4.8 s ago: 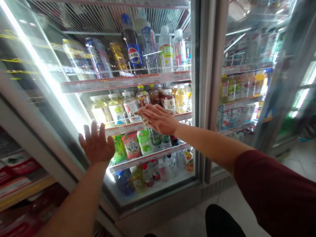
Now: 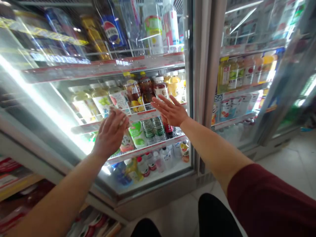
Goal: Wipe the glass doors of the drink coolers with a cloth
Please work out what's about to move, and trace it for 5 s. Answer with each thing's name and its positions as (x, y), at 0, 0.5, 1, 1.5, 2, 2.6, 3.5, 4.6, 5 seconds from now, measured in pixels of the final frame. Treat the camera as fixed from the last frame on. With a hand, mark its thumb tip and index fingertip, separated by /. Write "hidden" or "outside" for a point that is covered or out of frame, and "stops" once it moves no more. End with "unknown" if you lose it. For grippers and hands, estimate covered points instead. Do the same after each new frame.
small beige patterned cloth: (118, 117) (136, 111) (130, 100) (96, 95) (73, 109) (73, 137) (105, 121) (125, 94) (114, 103)
left hand: (120, 123)/(124, 112) (135, 120)/(143, 110) (132, 116)/(140, 105) (114, 116)/(114, 103) (97, 125)/(91, 110) (90, 142)/(80, 130) (111, 128)/(110, 115) (133, 113)/(138, 98) (122, 119)/(126, 107)

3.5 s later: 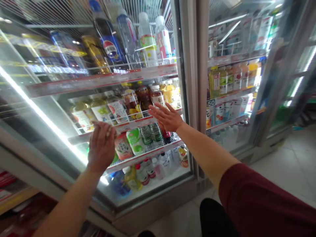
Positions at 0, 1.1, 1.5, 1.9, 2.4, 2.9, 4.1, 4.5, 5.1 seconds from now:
small beige patterned cloth: (105, 130) (124, 104) (113, 113) (112, 125) (86, 125) (65, 131) (96, 133) (120, 126) (120, 111)
left hand: (110, 136)/(110, 124) (131, 121)/(136, 107) (121, 127)/(125, 115) (114, 136)/(121, 126) (100, 138)/(103, 127) (88, 143)/(83, 130) (110, 141)/(107, 130) (126, 135)/(128, 124) (129, 128)/(132, 115)

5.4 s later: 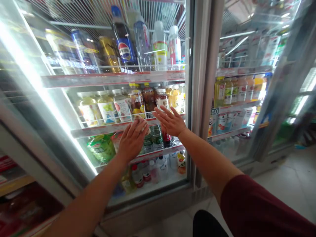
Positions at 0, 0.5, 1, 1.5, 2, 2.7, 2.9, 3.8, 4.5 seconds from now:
small beige patterned cloth: (141, 125) (141, 114) (147, 123) (153, 133) (167, 132) (166, 105) (154, 128) (140, 123) (142, 126)
left hand: (143, 134)/(149, 124) (146, 127)/(151, 116) (156, 138)/(151, 121) (138, 153)/(141, 142) unknown
right hand: (162, 122)/(152, 113) (162, 122)/(153, 113) (156, 131)/(152, 116) (155, 138)/(147, 129) (167, 135)/(161, 125) (164, 119)/(161, 105) (156, 131)/(146, 121) (146, 128)/(129, 122) (150, 129)/(133, 122)

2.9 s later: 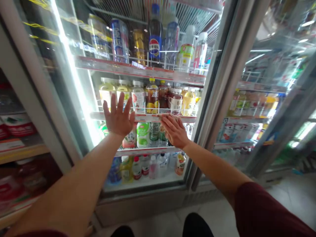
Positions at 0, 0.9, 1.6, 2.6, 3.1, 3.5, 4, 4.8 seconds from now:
small beige patterned cloth: (167, 124) (156, 117) (156, 120) (187, 126) (182, 132) (162, 140) (156, 138) (140, 142)
left hand: (135, 112)/(131, 97) (137, 112)/(132, 98) (137, 112)/(129, 96) (138, 113)/(130, 96) (137, 112)/(130, 96) (134, 112)/(129, 96) (135, 114)/(130, 98) (126, 137)/(127, 126)
right hand: (167, 127)/(162, 116) (160, 123)/(147, 113) (162, 124)/(150, 114) (186, 129)/(187, 115) (181, 136)/(179, 125) (169, 142)/(160, 136) (164, 141)/(154, 136) (148, 146)/(139, 138)

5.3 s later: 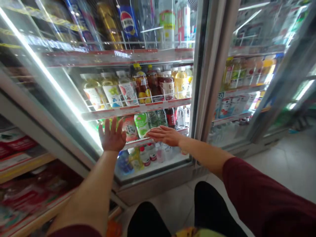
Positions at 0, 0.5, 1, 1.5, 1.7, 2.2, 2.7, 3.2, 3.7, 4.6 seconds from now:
small beige patterned cloth: (152, 134) (162, 122) (171, 115) (176, 117) (175, 113) (167, 122) (150, 131) (136, 135) (134, 135) (132, 131)
right hand: (160, 134)/(147, 133) (170, 126)/(159, 121) (174, 122)/(168, 114) (177, 125)/(175, 114) (177, 120)/(175, 108) (169, 125)/(165, 114) (156, 133)/(147, 127) (144, 136)/(131, 133) (142, 138)/(129, 137) (144, 135)/(130, 133)

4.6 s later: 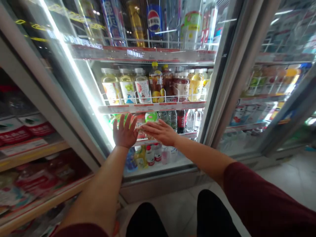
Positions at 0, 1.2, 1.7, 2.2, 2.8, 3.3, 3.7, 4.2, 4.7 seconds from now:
small beige patterned cloth: (144, 129) (147, 120) (139, 100) (120, 77) (141, 74) (156, 84) (168, 90) (176, 98) (188, 93)
right hand: (154, 134)/(142, 131) (155, 124)/(144, 116) (149, 106)/(137, 98) (136, 92)/(118, 80) (150, 87)/(136, 73) (166, 90)/(153, 80) (175, 95)/(164, 85) (183, 103)/(173, 95) (190, 104)/(181, 96)

